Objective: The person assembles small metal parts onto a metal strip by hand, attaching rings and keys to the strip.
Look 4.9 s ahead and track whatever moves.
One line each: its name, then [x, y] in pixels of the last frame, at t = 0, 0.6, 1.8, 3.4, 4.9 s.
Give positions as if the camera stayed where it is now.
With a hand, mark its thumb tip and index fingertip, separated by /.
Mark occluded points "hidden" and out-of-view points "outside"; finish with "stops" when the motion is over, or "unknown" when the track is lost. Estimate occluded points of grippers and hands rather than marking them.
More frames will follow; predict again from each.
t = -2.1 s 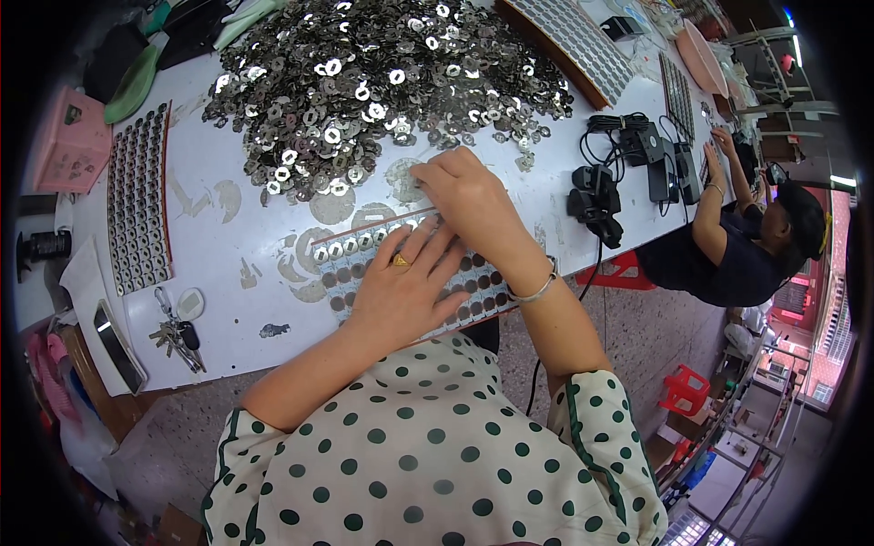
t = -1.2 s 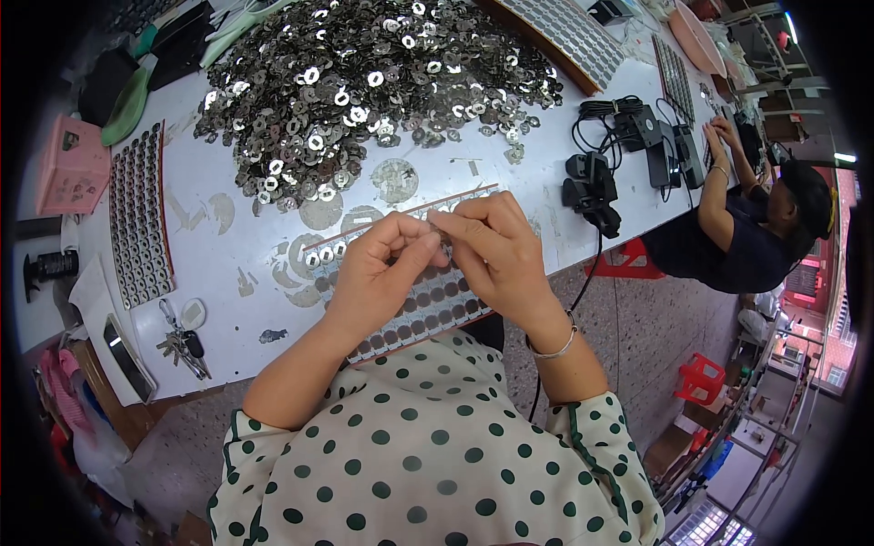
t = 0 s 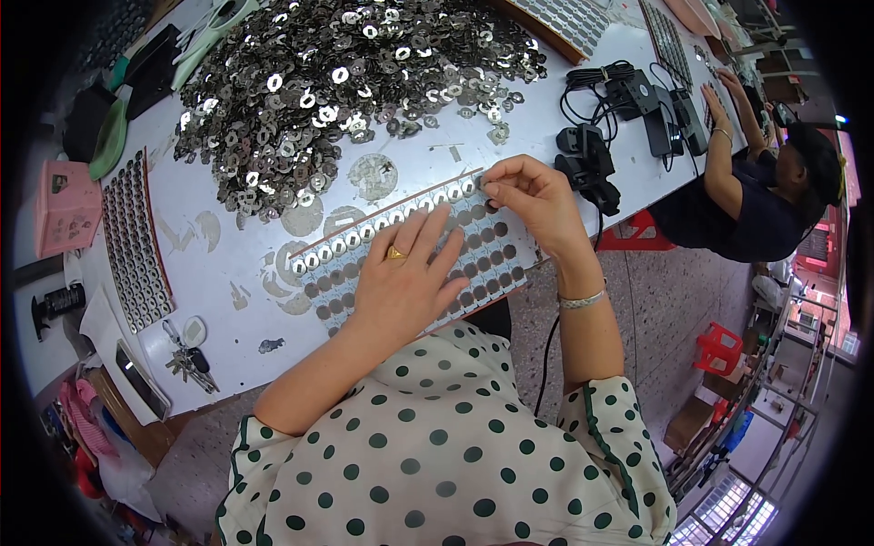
left hand: [459, 281]/[457, 237] [464, 289]/[454, 238] [380, 171]/[372, 159] [99, 293]/[95, 288] [392, 354]/[392, 306]
right hand: [492, 185]/[487, 177] [485, 185]/[480, 175] [491, 184]/[495, 159] [736, 386]/[719, 294] [506, 138]/[504, 124]

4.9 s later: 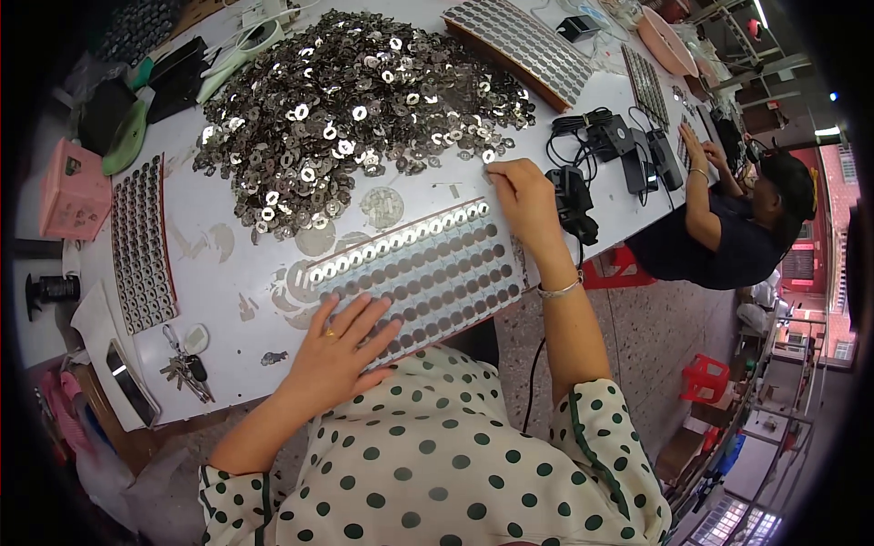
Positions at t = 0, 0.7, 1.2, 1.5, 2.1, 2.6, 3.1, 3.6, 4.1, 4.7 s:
pale blue strip with rows of dark discs: [417, 280] [437, 267] [432, 273] stops
small silver metal ring: [488, 167] [406, 259] [404, 256] [366, 266] [348, 274] [349, 281] stops
small silver metal ring: hidden hidden hidden hidden hidden hidden [354, 197] [339, 220] [356, 270] [375, 281]
left hand: [388, 376]/[390, 329] [396, 275]/[392, 269] [376, 324]/[346, 268] [387, 322]/[346, 259] [385, 320]/[337, 253] [386, 319]/[358, 280] [389, 324]/[365, 295] [378, 313]/[354, 282] [356, 296]/[349, 276] [381, 336]/[364, 299]
right hand: [496, 180]/[494, 167] [412, 272]/[413, 249] [424, 253]/[406, 234] [383, 266]/[376, 253] [366, 279]/[370, 265] [369, 244]/[364, 231] [362, 210]/[361, 197] [346, 228]/[338, 214] [366, 275]/[357, 258] [381, 290]/[379, 275]

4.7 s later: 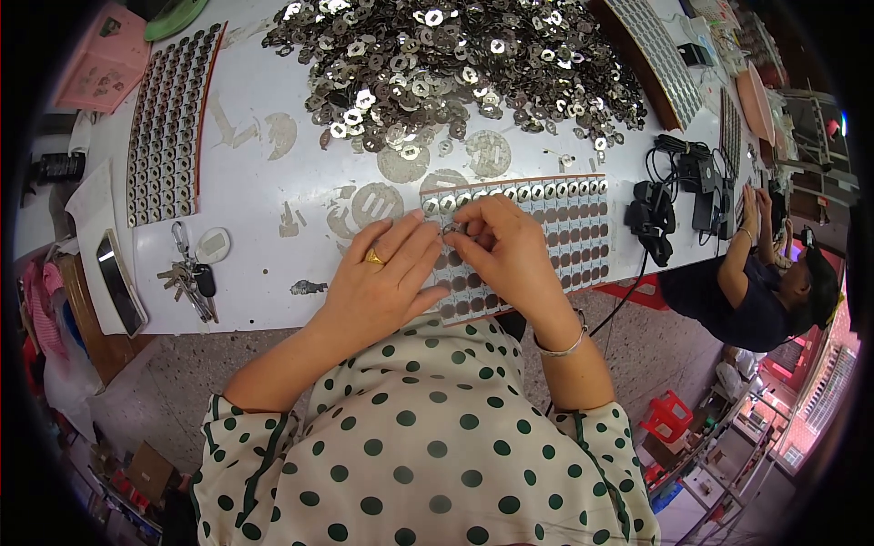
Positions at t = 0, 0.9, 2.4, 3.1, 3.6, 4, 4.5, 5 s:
small silver metal ring: [451, 229] [448, 234] [443, 251] [467, 259] [465, 271] [441, 294] [438, 247] [434, 239]
left hand: [436, 289]/[433, 245] [436, 296]/[435, 257] [433, 261]/[425, 220] [453, 266]/[454, 245] [445, 279]/[460, 256] [427, 300]/[431, 269] [424, 262]/[420, 219] [422, 258]/[412, 209]
right hand: [454, 241]/[457, 224] [455, 247]/[464, 233] [452, 263]/[446, 247] [472, 272]/[481, 260] [471, 280]/[482, 273] [445, 301]/[454, 294] [445, 255]/[439, 239] [445, 248]/[444, 239]

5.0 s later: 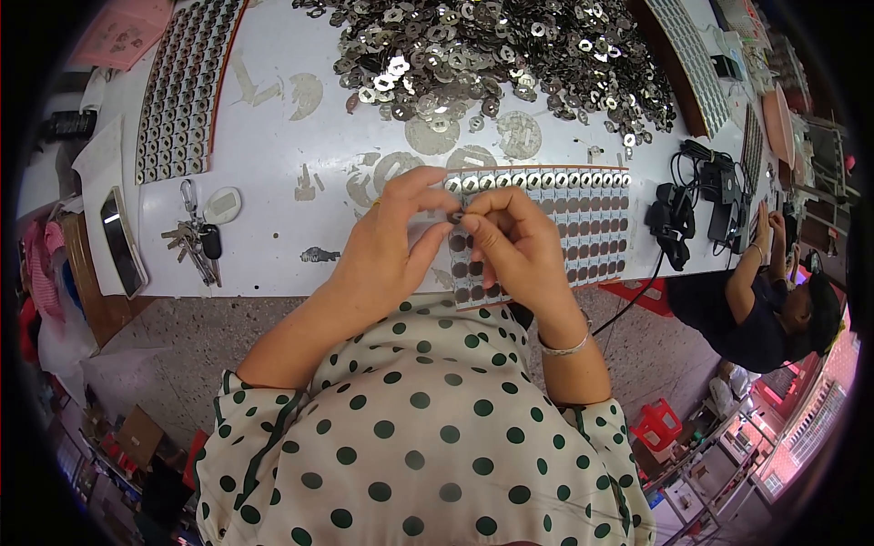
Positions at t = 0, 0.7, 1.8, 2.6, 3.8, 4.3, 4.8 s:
left hand: [441, 235]/[436, 183] [452, 255]/[453, 192] [453, 259]/[442, 228] [454, 265]/[434, 249] [459, 269]/[433, 251] [454, 266]/[439, 241] [452, 264]/[443, 224]
right hand: [466, 226]/[466, 218] [463, 227]/[459, 218] [459, 237]/[465, 221] [462, 242]/[467, 220] [465, 248]/[464, 227] [464, 245]/[462, 224] [480, 234]/[485, 206]

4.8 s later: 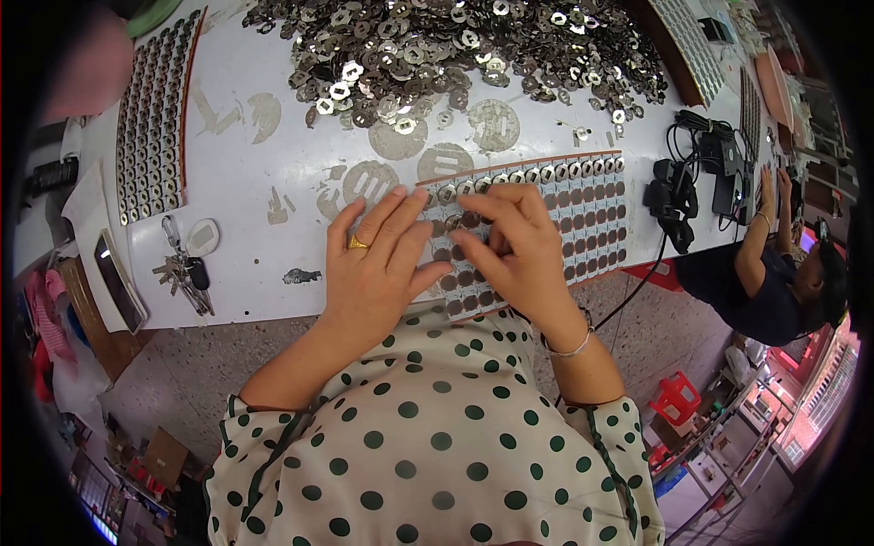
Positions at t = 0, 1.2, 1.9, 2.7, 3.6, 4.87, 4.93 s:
small silver metal ring: [452, 222] [483, 238] [485, 251] [477, 220] outside hidden hidden
left hand: [440, 269]/[424, 229] [465, 252]/[471, 241] [467, 258]/[471, 249] [458, 240]/[454, 235] [459, 309]/[459, 258] [464, 293]/[457, 259] [465, 289]/[458, 255]
right hand: [465, 235]/[467, 205] [484, 262]/[496, 239] [496, 257]/[504, 250] [472, 250]/[479, 189] outside [504, 93]/[507, 76] [498, 91]/[503, 76]

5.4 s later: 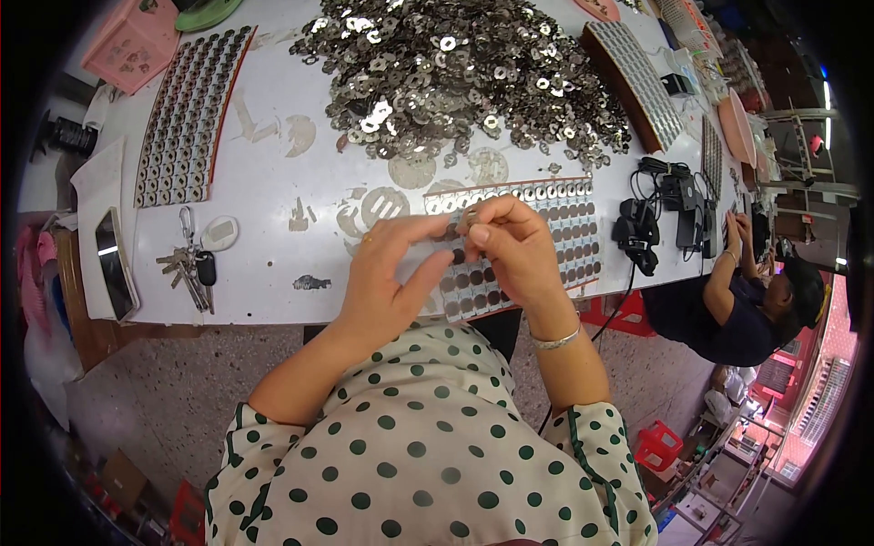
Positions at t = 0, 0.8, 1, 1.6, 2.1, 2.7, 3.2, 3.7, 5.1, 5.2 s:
small silver metal ring: [466, 224] [439, 236] [436, 233] [437, 234] [435, 233] [453, 227] [453, 227] [453, 227] hidden hidden
small silver metal ring: hidden hidden hidden hidden hidden [448, 149] [468, 226] [460, 229] stops
small silver metal ring: hidden hidden hidden hidden hidden hidden hidden hidden [481, 165] [491, 189]
left hand: [441, 260]/[440, 231] [442, 286]/[429, 207] [442, 285]/[427, 205] [444, 293]/[426, 208] [443, 288]/[429, 209] [448, 287]/[439, 245] [445, 294]/[445, 256] [458, 310]/[446, 263] [458, 307]/[441, 280] [456, 309]/[440, 280]
right hand: [470, 233]/[476, 222] [453, 242]/[452, 226] [449, 244]/[452, 226] [452, 244]/[449, 232] [445, 248]/[451, 235] [460, 170]/[453, 151] [473, 229]/[471, 217] [467, 242]/[466, 228] [493, 164]/[487, 148] [503, 186]/[494, 169]

